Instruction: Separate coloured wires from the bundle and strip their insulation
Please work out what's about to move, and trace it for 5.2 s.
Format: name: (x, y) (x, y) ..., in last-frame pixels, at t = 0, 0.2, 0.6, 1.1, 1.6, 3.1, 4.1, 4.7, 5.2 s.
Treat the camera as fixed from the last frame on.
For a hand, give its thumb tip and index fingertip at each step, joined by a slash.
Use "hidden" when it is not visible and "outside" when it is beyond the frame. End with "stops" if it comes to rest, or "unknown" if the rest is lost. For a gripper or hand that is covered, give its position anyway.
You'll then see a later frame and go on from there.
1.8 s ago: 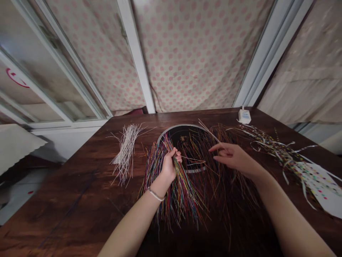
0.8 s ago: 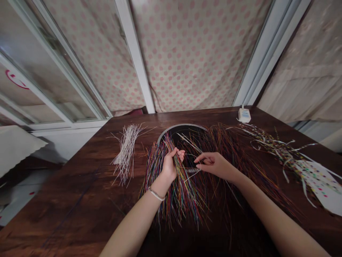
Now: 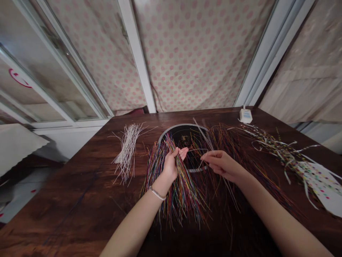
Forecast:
bundle of multicoloured wires: (182, 175) (182, 175) (182, 174) (182, 174) (182, 175) (183, 177) (184, 177) (187, 177) (189, 178)
small bunch of white wires: (215, 157) (227, 154) (225, 154) (222, 153) (222, 151) (233, 155) (203, 165) (218, 155) (216, 152)
left hand: (179, 149)/(179, 150) (179, 149)/(180, 150) (180, 149)/(180, 150) (181, 148)/(180, 151) (180, 149)/(179, 151) (182, 152)/(179, 153) (188, 151)/(189, 152) (193, 157)/(192, 154) (198, 161)/(197, 158)
right hand: (203, 159)/(202, 161) (218, 144)/(215, 146) (212, 154)/(214, 157) (214, 151)/(208, 155) (215, 151)/(212, 155) (217, 155)/(215, 155) (195, 173)/(199, 179) (215, 143)/(218, 160) (211, 144)/(205, 160)

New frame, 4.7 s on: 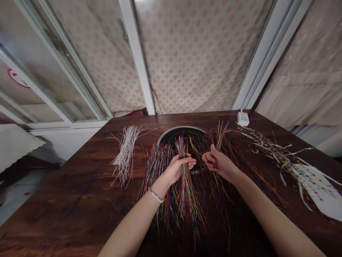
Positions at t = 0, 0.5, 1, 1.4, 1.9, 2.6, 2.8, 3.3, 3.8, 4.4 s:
small bunch of white wires: (216, 157) (214, 154) (201, 150) (201, 149) (198, 148) (201, 144) (203, 144) (206, 140) (207, 137) (218, 155)
left hand: (191, 158)/(191, 156) (196, 163)/(195, 160) (195, 161)/(196, 160) (192, 159)/(192, 159) (193, 160)/(194, 162) (196, 164)/(196, 158) (194, 160)/(195, 160) (195, 166)/(196, 167) (192, 161)/(196, 164) (185, 150)/(187, 154)
right hand: (212, 145)/(215, 162) (209, 146)/(202, 162) (202, 136)/(201, 152) (202, 132)/(203, 145) (200, 133)/(198, 147) (200, 133)/(201, 144) (200, 134)/(203, 144) (203, 128)/(206, 140) (208, 124)/(206, 137) (205, 151)/(211, 155)

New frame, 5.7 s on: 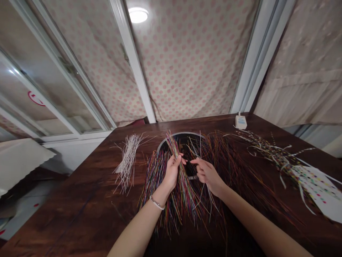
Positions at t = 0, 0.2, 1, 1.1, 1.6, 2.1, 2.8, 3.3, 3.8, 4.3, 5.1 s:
small bunch of white wires: (203, 168) (200, 168) (201, 174) (203, 174) (204, 174) (203, 172) (211, 166) (205, 172) stops
left hand: (181, 156)/(183, 155) (183, 157)/(184, 158) (189, 161)/(191, 158) (190, 163)/(191, 160) (190, 164)/(191, 163) (189, 164)/(189, 163) (188, 162)/(188, 160) (189, 163)/(189, 161) (183, 159)/(183, 158) (190, 163)/(188, 160) (190, 165)/(189, 162)
right hand: (197, 159)/(192, 164) (197, 159)/(192, 164) (189, 169)/(190, 172) (189, 169)/(191, 172) (192, 167)/(192, 171) (194, 165)/(194, 169) (198, 163)/(201, 163) (192, 168)/(192, 172) unknown

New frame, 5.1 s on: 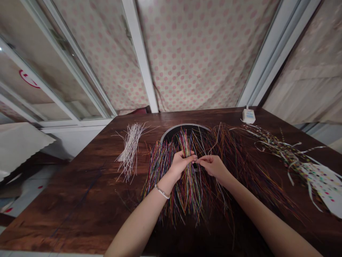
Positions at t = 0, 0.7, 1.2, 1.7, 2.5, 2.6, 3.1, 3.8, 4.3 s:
right hand: (197, 161)/(196, 164) (200, 162)/(198, 164) (205, 155)/(206, 159) (196, 161)/(200, 162) (198, 160)/(198, 164) (199, 160)/(199, 164) (208, 153)/(208, 155) (204, 154)/(207, 161) (212, 148)/(212, 155)

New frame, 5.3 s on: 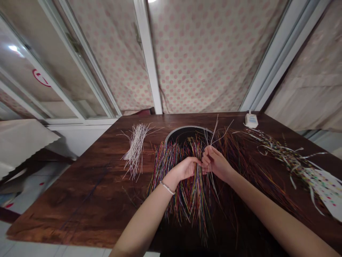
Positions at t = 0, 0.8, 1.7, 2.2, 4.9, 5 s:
bundle of multicoloured wires: (198, 179) (196, 177) (192, 181) stops
small bunch of white wires: (209, 156) (236, 162) (194, 156) (194, 160) stops
left hand: (201, 164)/(204, 164) (203, 163)/(201, 154) (195, 151)/(200, 156) (193, 151)/(199, 154) (190, 150)/(198, 153) (190, 150)/(197, 153)
right hand: (209, 147)/(208, 154) (226, 155)/(224, 156) (203, 164)/(201, 161) outside unknown

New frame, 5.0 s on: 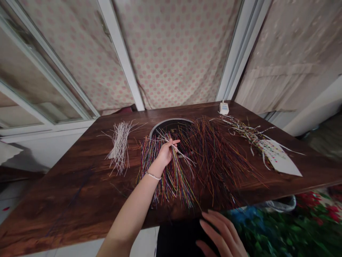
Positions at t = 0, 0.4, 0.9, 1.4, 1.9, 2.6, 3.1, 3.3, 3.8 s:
small bunch of white wires: (177, 148) (176, 149) (176, 149) (172, 147) (170, 146) (175, 145) (183, 140) (186, 141) (189, 144)
single yellowish wire: (201, 211) (201, 211) (195, 211) (200, 181) (219, 147) hidden hidden hidden hidden
left hand: (172, 139)/(179, 141) (172, 139)/(179, 141) (171, 139)/(178, 141) (168, 138)/(175, 140) (167, 138)/(170, 141) (172, 136)/(177, 139) (179, 142)/(180, 137) (181, 147)/(179, 135) (180, 143)/(168, 130)

